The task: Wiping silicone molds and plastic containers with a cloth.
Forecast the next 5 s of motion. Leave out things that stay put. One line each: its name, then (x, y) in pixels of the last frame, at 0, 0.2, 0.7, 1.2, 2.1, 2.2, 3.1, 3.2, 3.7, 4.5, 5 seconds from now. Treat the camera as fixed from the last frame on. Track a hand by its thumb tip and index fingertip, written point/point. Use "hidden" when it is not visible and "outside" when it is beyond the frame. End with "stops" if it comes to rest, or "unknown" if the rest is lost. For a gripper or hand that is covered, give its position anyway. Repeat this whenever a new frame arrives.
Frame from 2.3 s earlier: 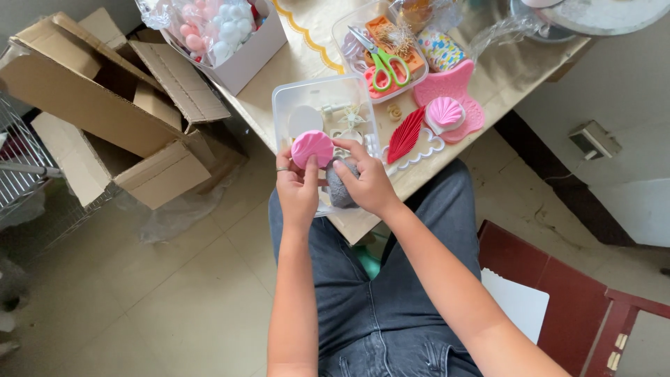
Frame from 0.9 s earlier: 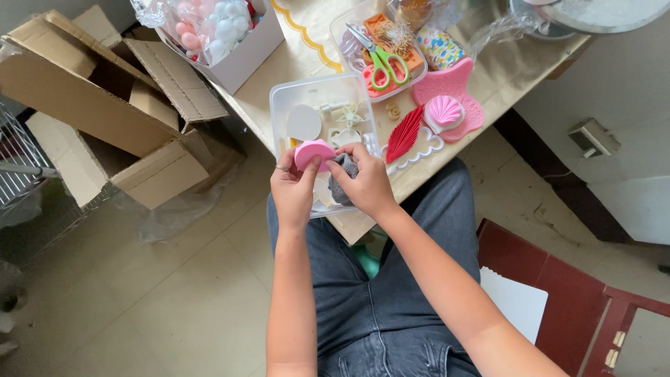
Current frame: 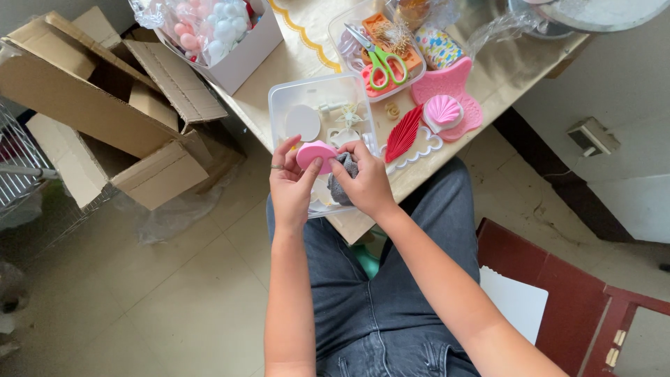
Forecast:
round pink silicone shell mold: (316, 156) (315, 156) (316, 154) (317, 152) (322, 159) (321, 159) (322, 157) (323, 157) (364, 129) (433, 104) (434, 105)
gray cloth: (341, 180) (340, 180) (339, 180) (339, 181) (341, 181) (340, 181) (340, 181) (340, 181) (344, 177) (435, 136) (419, 152)
left hand: (320, 161)/(302, 138) (319, 160)/(305, 141) (319, 158)/(304, 143) (321, 159)/(306, 140) (327, 162)/(320, 153) (328, 163)/(323, 156) (326, 161)/(312, 156) (327, 161)/(317, 156) (310, 153)/(312, 146) (324, 159)/(323, 158) (321, 160)/(320, 159)
right hand: (332, 162)/(342, 153) (331, 162)/(341, 153) (331, 163)/(342, 153) (329, 164)/(341, 154) (332, 160)/(337, 151) (332, 160)/(337, 150) (335, 159)/(339, 149) (335, 159)/(341, 149) (375, 143)/(376, 138) (436, 112)/(449, 106) (430, 132)/(452, 126)

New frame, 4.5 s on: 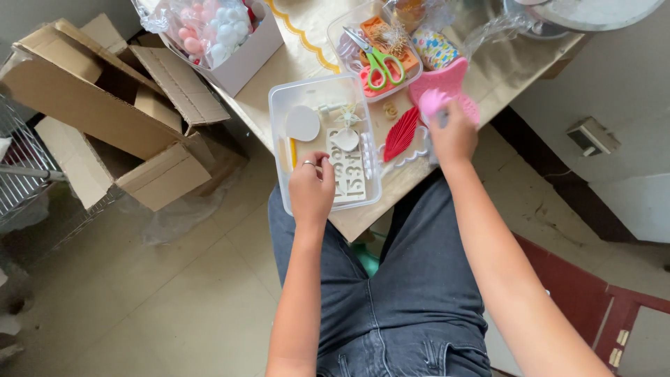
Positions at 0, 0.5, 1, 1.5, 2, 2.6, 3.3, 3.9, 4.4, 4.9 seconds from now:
gray cloth: (437, 136) (421, 152) (390, 136) (381, 177) (394, 168) (368, 168) (352, 157) (366, 159) (367, 137) (466, 89)
left hand: (326, 160)/(325, 158) (324, 160)/(323, 159) (321, 159)/(320, 156) (324, 162)/(317, 154) (343, 193)/(357, 173) (331, 183)/(338, 181) (323, 173)/(323, 177) (340, 182)/(327, 186) (348, 183)/(341, 188) (352, 176)/(348, 164)
right hand: (438, 112)/(450, 107) (432, 132)/(454, 125) (444, 150)/(436, 141) (392, 196)/(377, 161) (412, 149)/(430, 134) (345, 203)/(352, 179) (369, 172)/(361, 148) (385, 151)/(382, 138) (377, 127)/(388, 122) (449, 117)/(443, 109)

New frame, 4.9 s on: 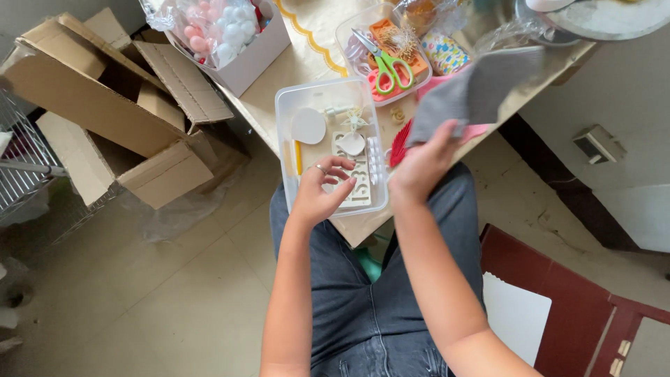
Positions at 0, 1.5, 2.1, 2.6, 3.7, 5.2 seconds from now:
gray cloth: (471, 96) (377, 129) stops
left hand: (354, 182)/(350, 169) (344, 173)/(342, 171) (344, 173)/(341, 173) (342, 173)/(338, 169) (346, 177)/(338, 171) (324, 165)/(320, 151)
right hand: (454, 124)/(448, 115) (385, 144)/(375, 141) (385, 145)/(375, 142) (385, 144)/(375, 144) (387, 143)/(375, 140) (401, 139)/(384, 128)

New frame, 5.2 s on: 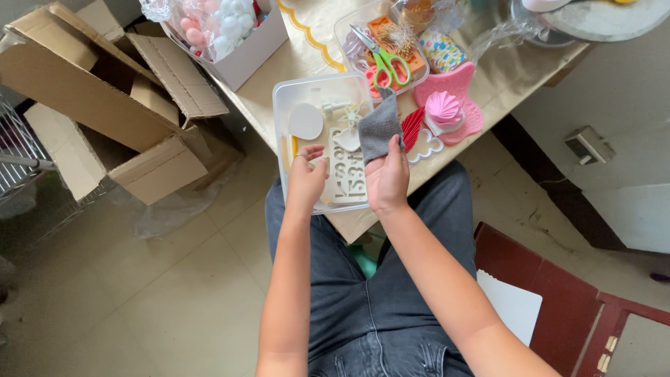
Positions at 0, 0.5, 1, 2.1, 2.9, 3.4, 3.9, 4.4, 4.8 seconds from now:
gray cloth: (379, 128) (381, 123) (381, 125) (378, 122) (355, 145) (344, 161) (341, 132) (358, 150) (354, 163)
small round white silicone mold: (350, 139) (350, 139) (347, 128) (341, 131) (350, 143) (346, 160) (347, 157) (350, 154) (343, 159)
left hand: (322, 160)/(319, 146) (339, 148)/(337, 141) (335, 136)/(335, 135) (330, 148)/(323, 144) (337, 162)/(338, 150) (348, 169)/(333, 179) (348, 162)/(339, 171) stops
right hand: (401, 135)/(384, 124) (382, 146)/(371, 143) (380, 143)/(369, 141) (397, 127)/(365, 118) (351, 144)/(350, 145) (362, 142)/(351, 161) (351, 151)/(350, 148) (351, 151)/(350, 150) (354, 144)/(351, 159)

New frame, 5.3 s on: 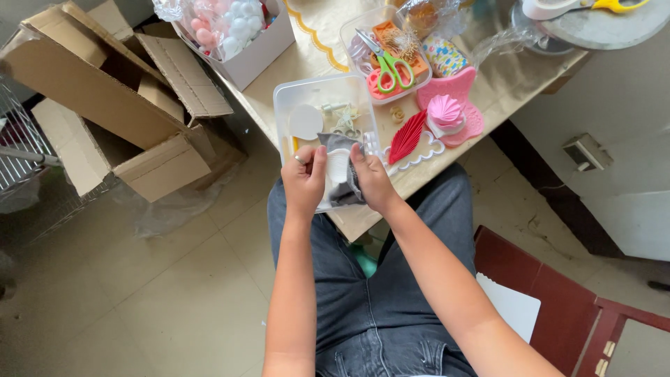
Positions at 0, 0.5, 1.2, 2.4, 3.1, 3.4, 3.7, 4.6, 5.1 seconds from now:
gray cloth: (343, 176) (358, 167) (352, 146) (349, 157) (347, 165) (348, 163) (349, 160) (367, 157) (344, 171)
small round white silicone mold: (338, 164) (348, 163) (338, 152) (342, 163) (343, 163) (343, 163) (344, 163) (332, 154) (331, 149)
left hand: (323, 149)/(321, 167) (333, 155)/(327, 172) (327, 149)/(324, 167) (336, 154)/(328, 171) (331, 151)/(327, 171) (337, 154)/(329, 170) (339, 154)/(330, 171) (320, 153)/(324, 161) (309, 145)/(319, 163)
right hand: (357, 149)/(351, 173) (382, 142)/(361, 151) (384, 134)/(353, 131) (347, 148)/(338, 144) (345, 151)/(337, 146) (344, 160)/(340, 145) (349, 168)/(340, 144) (393, 129)/(366, 132) (371, 136)/(347, 139)

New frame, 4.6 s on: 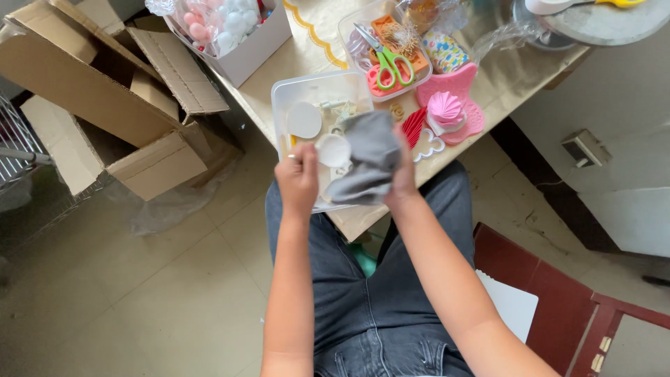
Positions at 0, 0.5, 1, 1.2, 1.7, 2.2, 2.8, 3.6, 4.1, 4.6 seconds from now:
gray cloth: (368, 155) (345, 168) (350, 145) (346, 141) (352, 148) (361, 139) (340, 161) (348, 177) (341, 162) (345, 158)
small round white silicone mold: (333, 151) (332, 146) (333, 143) (326, 144) (322, 143) (314, 147) (326, 150) (328, 156) (321, 149) (322, 149)
left hand: (321, 150)/(325, 159) (310, 142)/(320, 160) (329, 147)/(328, 140) (331, 149)/(333, 153) (320, 144)/(318, 141) (298, 140)/(303, 144) (331, 152)/(327, 143) (321, 146)/(320, 159) (311, 142)/(316, 151) (312, 142)/(316, 151)
right hand: (395, 126)/(368, 129) (373, 133)/(348, 136) (335, 159)/(335, 139) (342, 150)/(335, 140) (376, 134)/(358, 127) (401, 129)/(367, 120) (345, 154)/(337, 142) (346, 152)/(332, 149) (343, 158)/(341, 141) (349, 155)/(347, 129)

